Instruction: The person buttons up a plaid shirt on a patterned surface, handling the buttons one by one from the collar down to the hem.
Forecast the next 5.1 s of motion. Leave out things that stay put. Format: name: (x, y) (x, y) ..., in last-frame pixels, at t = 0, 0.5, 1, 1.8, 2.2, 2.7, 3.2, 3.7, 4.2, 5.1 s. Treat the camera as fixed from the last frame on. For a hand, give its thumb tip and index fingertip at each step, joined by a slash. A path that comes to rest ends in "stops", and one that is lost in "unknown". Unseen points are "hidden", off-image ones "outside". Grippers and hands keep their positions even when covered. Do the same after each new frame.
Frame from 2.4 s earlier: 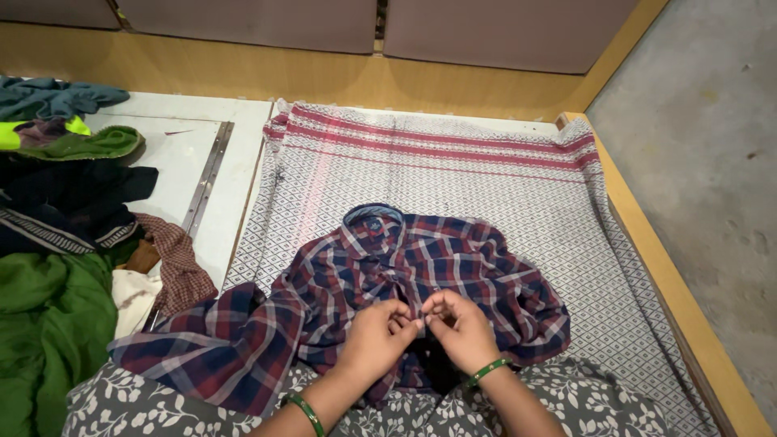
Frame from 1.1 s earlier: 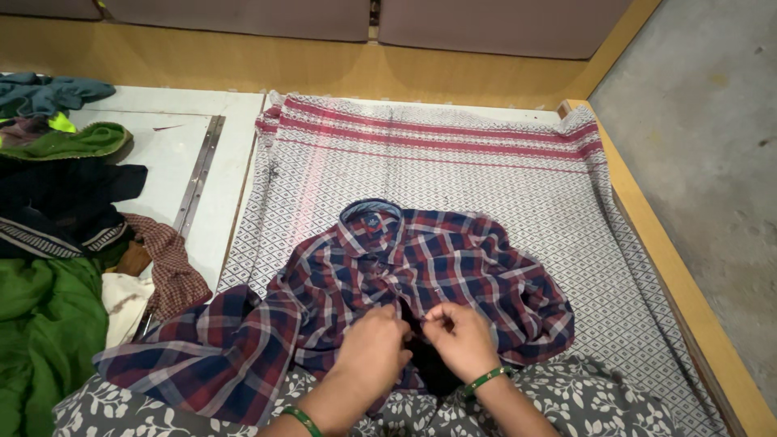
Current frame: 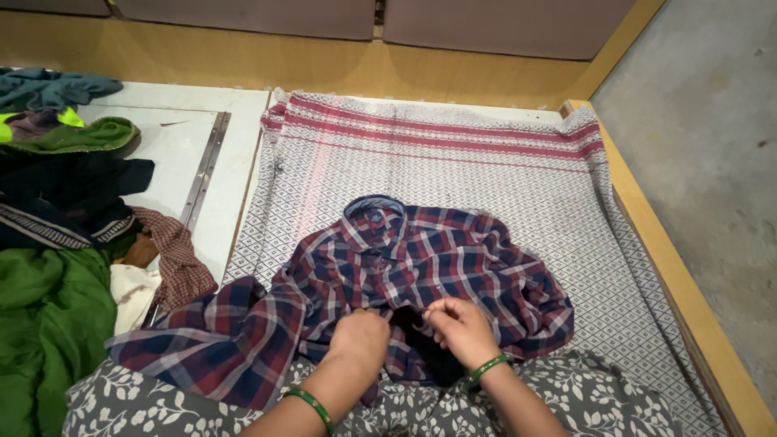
navy and red plaid shirt: (391, 285) (388, 269) (375, 272) (369, 273) (368, 272) (368, 271) (372, 271) (373, 272) (371, 274) (405, 298)
left hand: (373, 341)/(374, 334) (409, 302)/(407, 295) (401, 303)/(403, 297) (398, 295)/(403, 300) (400, 299)/(400, 295) (401, 295)/(399, 291) (400, 304)/(396, 290) (402, 301)/(397, 285) (403, 305)/(399, 289) (328, 270)/(307, 256)
right hand: (429, 313)/(427, 317) (448, 290)/(444, 297) (423, 305)/(422, 301) (408, 310)/(411, 304) (397, 311)/(407, 302) (401, 307)/(410, 301) (399, 317)/(407, 308) (420, 307)/(415, 305) (411, 311)/(415, 303) (488, 267)/(518, 236)

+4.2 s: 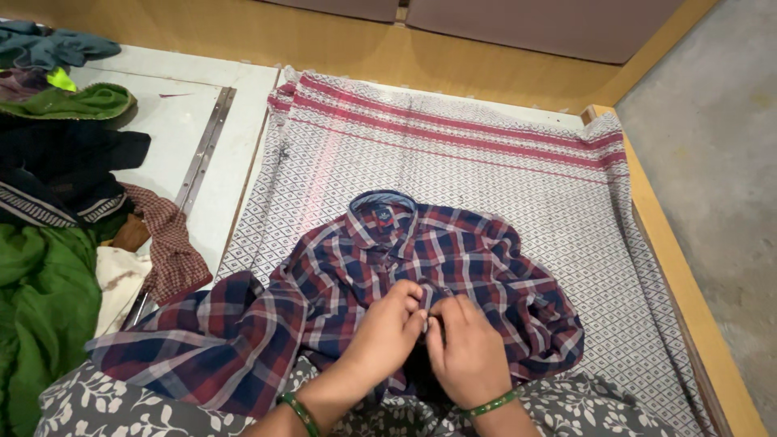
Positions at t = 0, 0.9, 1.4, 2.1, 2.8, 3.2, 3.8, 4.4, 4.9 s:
navy and red plaid shirt: (391, 277) (415, 299) (438, 279) (581, 326) (436, 201) (426, 205) (447, 202) (439, 204) (441, 208)
left hand: (421, 311)/(417, 294) (338, 263)/(316, 247) (376, 153)/(367, 151) unknown
right hand: (432, 321)/(437, 313) (504, 275)/(537, 245) (541, 257)/(547, 254) outside (567, 132)/(593, 85) (501, 335)/(504, 265) (582, 282)/(580, 257) (554, 308)/(556, 290) (555, 308)/(560, 290)

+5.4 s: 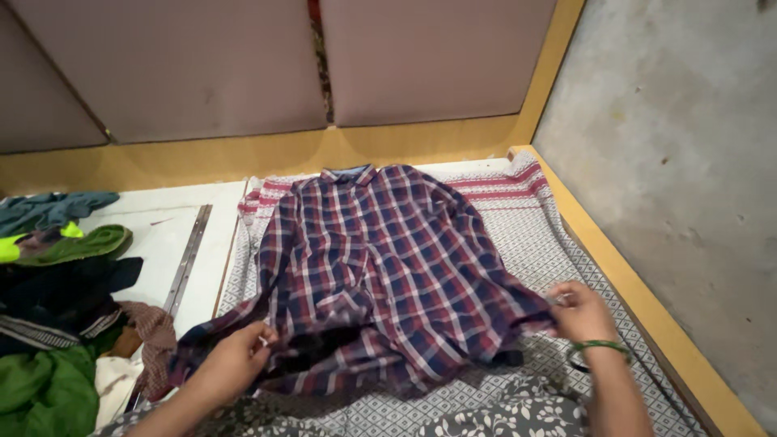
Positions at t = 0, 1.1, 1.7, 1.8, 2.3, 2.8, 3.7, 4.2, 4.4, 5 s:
navy and red plaid shirt: (376, 273) (380, 282) (377, 289) (376, 292) (374, 292) (366, 281) (356, 285) (362, 279) (362, 285) (373, 285)
left hand: (266, 348)/(267, 338) (365, 346)/(366, 340) outside/(388, 427) outside/(387, 415) outside (365, 362)/(373, 360) (367, 364)/(371, 361) (367, 358)/(371, 357) (371, 358)/(374, 355) (389, 367)/(391, 363)
right hand: (550, 310)/(549, 296) (418, 397)/(432, 366) (443, 386)/(434, 362) (448, 381)/(440, 355) outside (395, 375)/(404, 367) (393, 368)/(398, 361) (398, 361)/(402, 360) (396, 361)/(403, 360) (394, 364)/(398, 366)

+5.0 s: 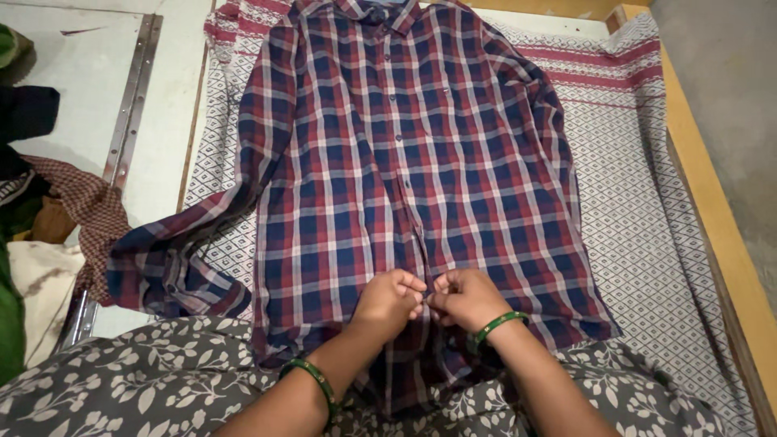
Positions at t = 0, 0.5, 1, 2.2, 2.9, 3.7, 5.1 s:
left hand: (418, 295)/(421, 290) (416, 299)/(418, 294) (414, 296)/(415, 291) (418, 292)/(412, 287) (415, 292)/(407, 286) (406, 297)/(409, 287) (401, 235)/(404, 231)
right hand: (430, 298)/(434, 300) (431, 299)/(434, 299) (430, 299)/(429, 299) (421, 305)/(432, 303) (429, 292)/(429, 304) (398, 255)/(417, 228) (415, 240)/(415, 237)

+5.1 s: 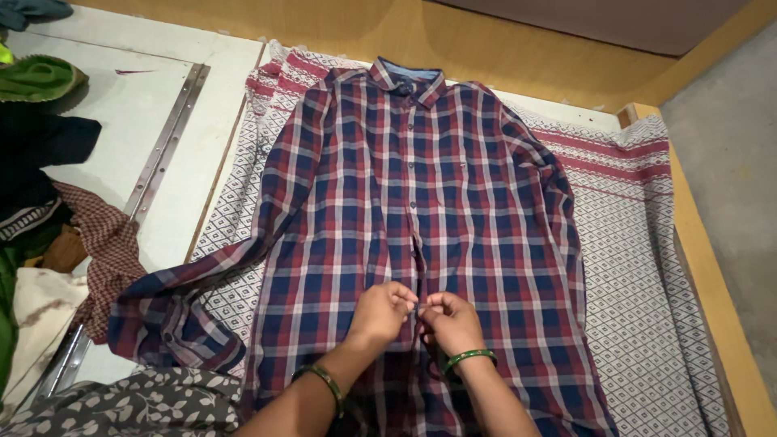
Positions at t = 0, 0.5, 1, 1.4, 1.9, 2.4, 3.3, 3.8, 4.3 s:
left hand: (408, 303)/(411, 299) (409, 303)/(410, 299) (415, 298)/(407, 298) (409, 293)/(404, 291) (411, 295)/(405, 292) (414, 301)/(408, 298) (412, 251)/(415, 249) stops
right hand: (422, 310)/(422, 307) (424, 307)/(421, 307) (411, 306)/(417, 303) (411, 306)/(417, 304) (419, 302)/(415, 307) (417, 272)/(424, 268) (422, 259)/(424, 258) (422, 259)/(422, 255) (429, 254)/(423, 254)

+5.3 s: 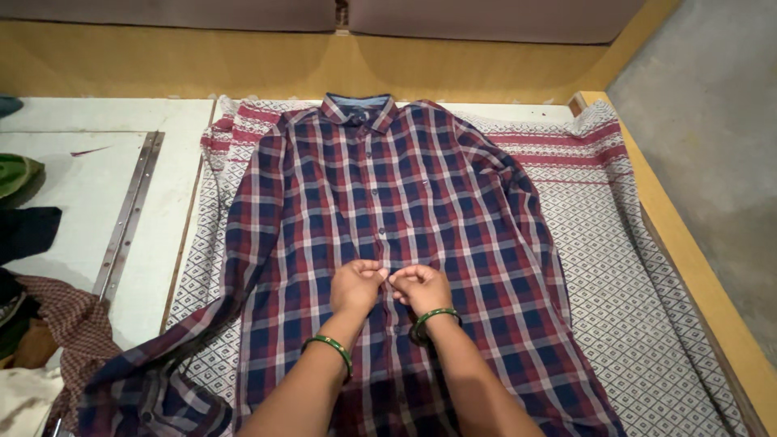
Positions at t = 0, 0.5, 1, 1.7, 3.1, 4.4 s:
navy and red plaid shirt: (386, 261) (385, 258) (382, 257) (382, 268) (382, 303) (389, 320)
left hand: (385, 271)/(376, 266) (381, 275)/(373, 257) (379, 272)/(363, 255) (278, 397)/(281, 330) outside outside
right hand: (393, 279)/(394, 278) (391, 275)/(391, 270) (391, 282)/(388, 271) (497, 377)/(477, 317) outside outside/(464, 425)

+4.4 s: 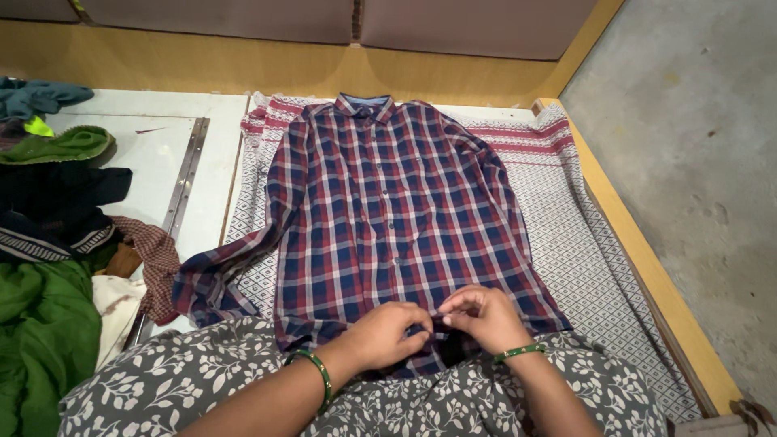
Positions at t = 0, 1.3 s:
left hand: (424, 336)/(428, 329) (409, 364)/(410, 359)

